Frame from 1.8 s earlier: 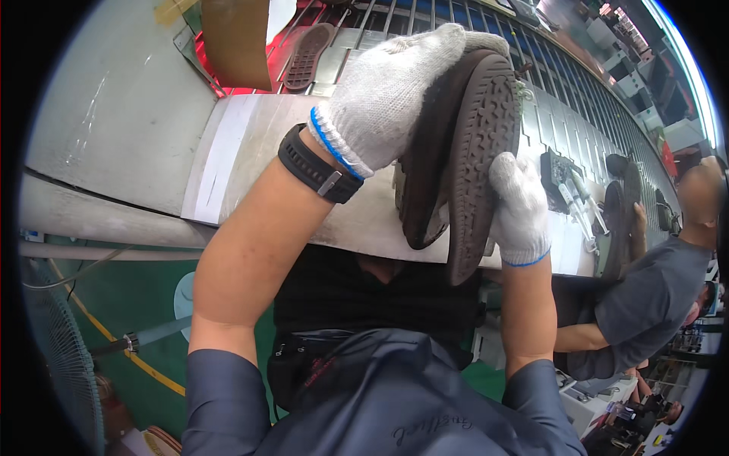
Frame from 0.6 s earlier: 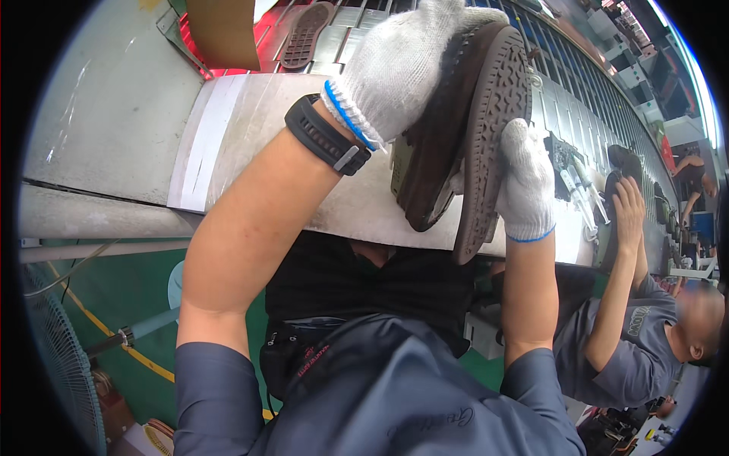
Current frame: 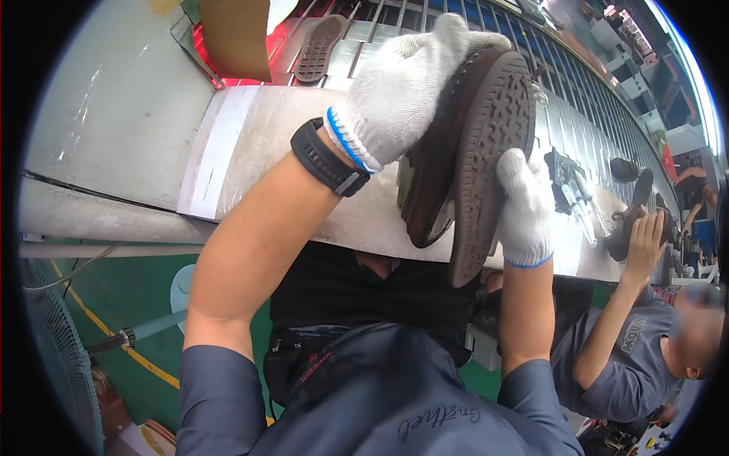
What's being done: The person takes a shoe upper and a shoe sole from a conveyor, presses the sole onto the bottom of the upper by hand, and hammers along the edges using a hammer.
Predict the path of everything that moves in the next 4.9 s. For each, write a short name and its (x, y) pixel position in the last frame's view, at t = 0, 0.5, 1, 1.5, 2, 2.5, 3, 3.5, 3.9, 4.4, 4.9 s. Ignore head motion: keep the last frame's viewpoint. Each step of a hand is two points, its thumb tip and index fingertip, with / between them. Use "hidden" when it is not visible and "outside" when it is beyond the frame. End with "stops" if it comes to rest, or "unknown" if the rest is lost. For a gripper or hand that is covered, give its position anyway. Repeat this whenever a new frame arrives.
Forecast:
brown shoe upper on green last: (433, 165) (350, 105) (361, 160) (355, 179) (348, 182) (337, 187) (326, 198) (382, 196) (387, 195) (365, 195) (342, 167)
brown rubber shoe sole: (490, 157) (378, 195) (345, 217) (340, 229) (332, 234) (327, 225) (295, 225) (373, 235) (385, 232) (386, 238) (395, 209)
left hand: (477, 38)/(504, 54) (308, 114)/(373, 83) (299, 197)/(317, 117) (291, 150)/(298, 140) (312, 174)/(274, 143) (308, 188)/(255, 153) (325, 223)/(261, 177) (343, 230)/(336, 183) (349, 225)/(354, 195) (453, 182)/(451, 133) (380, 180)/(357, 128)
right hand: (502, 150)/(479, 133) (414, 235)/(414, 222) (381, 245)/(381, 232) (363, 259)/(372, 242) (352, 249)/(363, 239) (342, 245)/(358, 233) (338, 249)/(362, 246) (427, 245)/(424, 228) (426, 235)/(431, 224) (473, 264)/(476, 244) (370, 248)/(422, 196)

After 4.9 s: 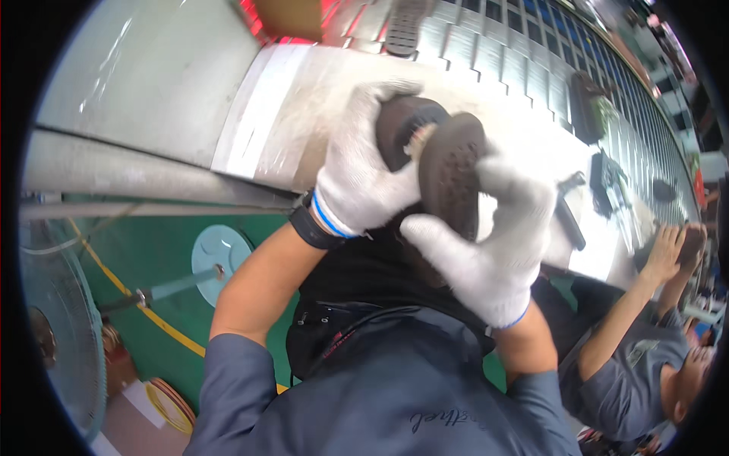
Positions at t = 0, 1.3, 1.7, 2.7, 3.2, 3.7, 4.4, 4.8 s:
brown shoe upper on green last: (399, 131) (395, 166) (393, 178) (409, 194) (431, 195) (431, 195) (433, 203) (435, 199)
brown rubber shoe sole: (453, 182) (425, 175) (424, 188) (437, 196) (471, 190) (468, 191) (471, 201) (471, 200)
left hand: (439, 150)/(419, 92) (422, 270)/(414, 103) (414, 249)/(415, 125) (420, 65)/(423, 69) (437, 79)/(443, 65) (439, 77)/(441, 65) (463, 84)/(458, 86) (461, 84)/(457, 84)
right hand: (421, 222)/(487, 171) (415, 237)/(425, 185) (411, 256)/(413, 207) (447, 178)/(451, 111) (471, 127)/(480, 128) (463, 130)/(476, 125) (468, 155)/(477, 143) (473, 163)/(486, 144)

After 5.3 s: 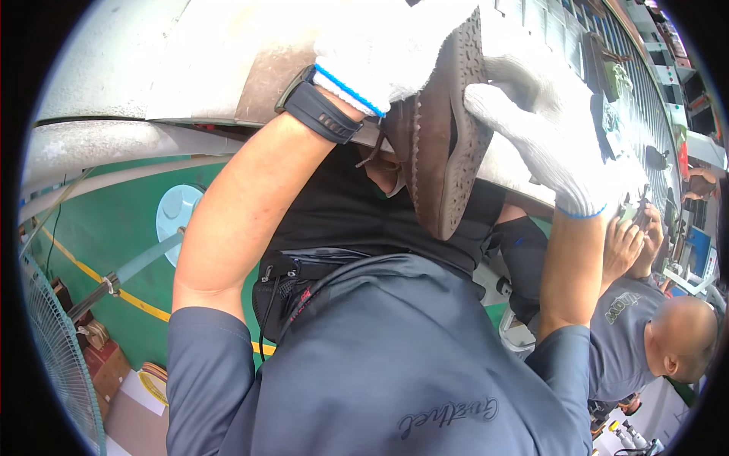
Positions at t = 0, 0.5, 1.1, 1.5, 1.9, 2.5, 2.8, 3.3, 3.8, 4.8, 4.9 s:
brown shoe upper on green last: (424, 123) (426, 126) (424, 129) (425, 133) (420, 135) outside outside outside outside (379, 99) (379, 99)
brown rubber shoe sole: (469, 128) (470, 131) (468, 142) (470, 116) (469, 121) (457, 100) outside outside (416, 50) (377, 143) (377, 141)
right hand: (471, 103)/(479, 68) (470, 115)/(474, 70) (461, 118)/(477, 72) (452, 142)/(482, 67) (445, 157)/(471, 67) (442, 69)/outside (449, 57)/(510, 13) (449, 43)/(472, 14) (439, 86)/(484, 64) (423, 142)/(433, 114) (423, 142)/(434, 114)

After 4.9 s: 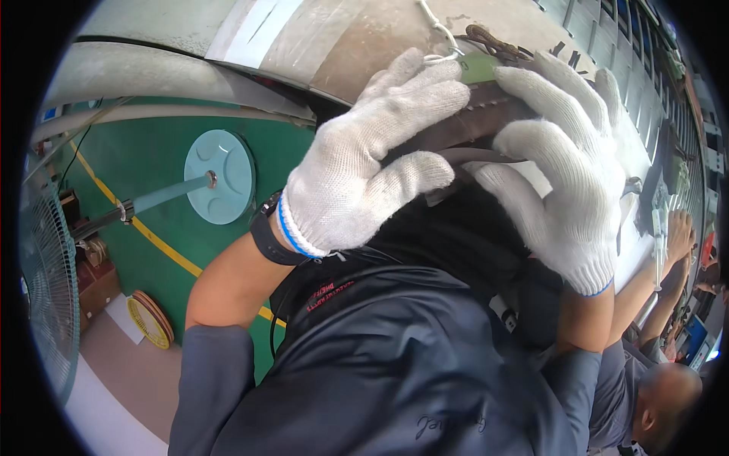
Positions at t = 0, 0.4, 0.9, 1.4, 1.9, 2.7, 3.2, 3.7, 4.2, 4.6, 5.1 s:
brown shoe upper on green last: (476, 114) (484, 111) (496, 98) (514, 96) (516, 98) (519, 99) (517, 102) (517, 100) (532, 90) (534, 88) (544, 90)
brown rubber shoe sole: (461, 157) (471, 148) (495, 136) (518, 135) (517, 138) (515, 134) (517, 137) (529, 134) (542, 123) (508, 141) (561, 129)
left hand: (447, 174)/(462, 98) (435, 144)/(466, 86) (459, 144)/(468, 81) (465, 152)/(463, 75) (467, 153)/(469, 77) (474, 150)/(478, 78) (478, 149)/(483, 82) (495, 130)/(485, 99) (524, 122)/(505, 89) (529, 118)/(516, 79) (529, 139)/(528, 54)
right hand: (502, 171)/(526, 150) (496, 161)/(521, 142) (535, 147)/(562, 91) (559, 127)/(578, 91) (568, 139)/(594, 116) (566, 131)/(586, 123) (564, 143)/(577, 131) (560, 141)/(575, 130) (561, 132)/(580, 107) (561, 137)/(581, 118) (593, 137)/(591, 65)

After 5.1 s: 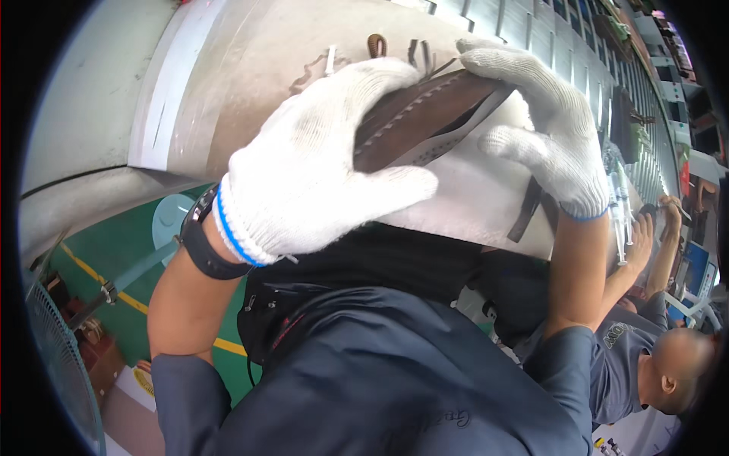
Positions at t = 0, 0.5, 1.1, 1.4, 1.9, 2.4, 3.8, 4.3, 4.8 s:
brown shoe upper on green last: (410, 114) (415, 119) (437, 128) (426, 128) (427, 132) (427, 128) (437, 129) (422, 144) (447, 141)
brown rubber shoe sole: (439, 148) (438, 153) (462, 160) (454, 154) (450, 156) (449, 154) (451, 174) (453, 166) (466, 160)
hammer with dark handle: (529, 207) (529, 207) (529, 207) (529, 207) (529, 207) (529, 207) (529, 207) (554, 190) (605, 130)
left hand: (402, 174)/(390, 78) (397, 185)/(388, 78) (427, 188)/(413, 86) (425, 178)/(409, 83) (423, 175)/(414, 84) (423, 174)/(412, 85) (433, 184)/(422, 80) (430, 198)/(419, 84) (432, 200)/(444, 87)
right hand: (475, 147)/(470, 57) (495, 102)/(457, 62) (486, 51)/(471, 47) (480, 46)/(477, 41) (484, 70)/(500, 43) (469, 81)/(497, 42) (449, 130)/(508, 58) (560, 184)/(567, 159) (587, 91)/(556, 76)

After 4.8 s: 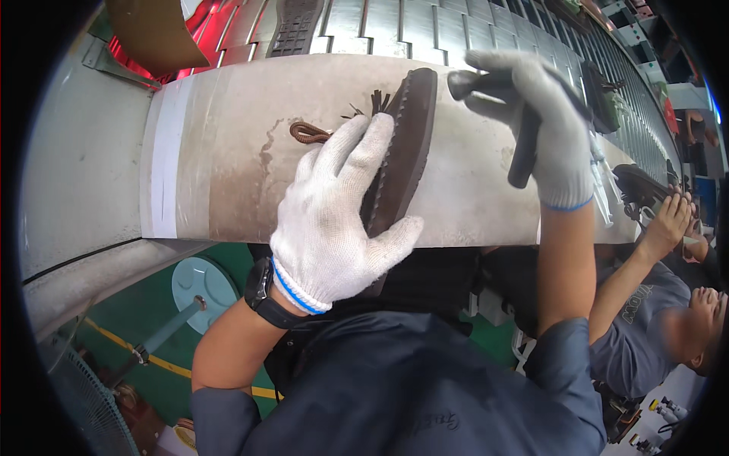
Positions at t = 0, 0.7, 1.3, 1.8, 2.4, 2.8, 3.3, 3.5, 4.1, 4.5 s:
brown shoe upper on green last: (391, 165) (394, 162) (390, 162) (387, 157) (362, 216) (411, 98) (549, 190) (528, 260) (416, 198) (410, 175)
brown rubber shoe sole: (412, 177) (413, 176) (409, 185) (402, 201) (393, 201) (450, 111) (572, 198) (555, 263) (441, 228) (440, 212)
hammer with dark handle: (522, 105) (462, 282) (462, 300) (446, 312) (504, 216) (503, 217) (646, 302) (657, 307) (542, 349) (528, 331)
left hand: (394, 219)/(374, 119) (389, 182)/(378, 118) (389, 185)/(371, 126) (383, 177)/(362, 123) (429, 148)/(377, 110) (462, 160)/outside (541, 232)/(610, 110) (520, 265)/(617, 189) (443, 253)/(439, 223) (438, 251)/(433, 228)
right hand: (505, 72)/(476, 69) (425, 284)/(425, 234) (430, 284)/(422, 237) (406, 318)/(426, 265) (490, 196)/(475, 182) (474, 195)/(459, 185) (661, 319)/(658, 240) (676, 316)/(656, 242) (506, 355)/(510, 312) (511, 340)/(514, 297)

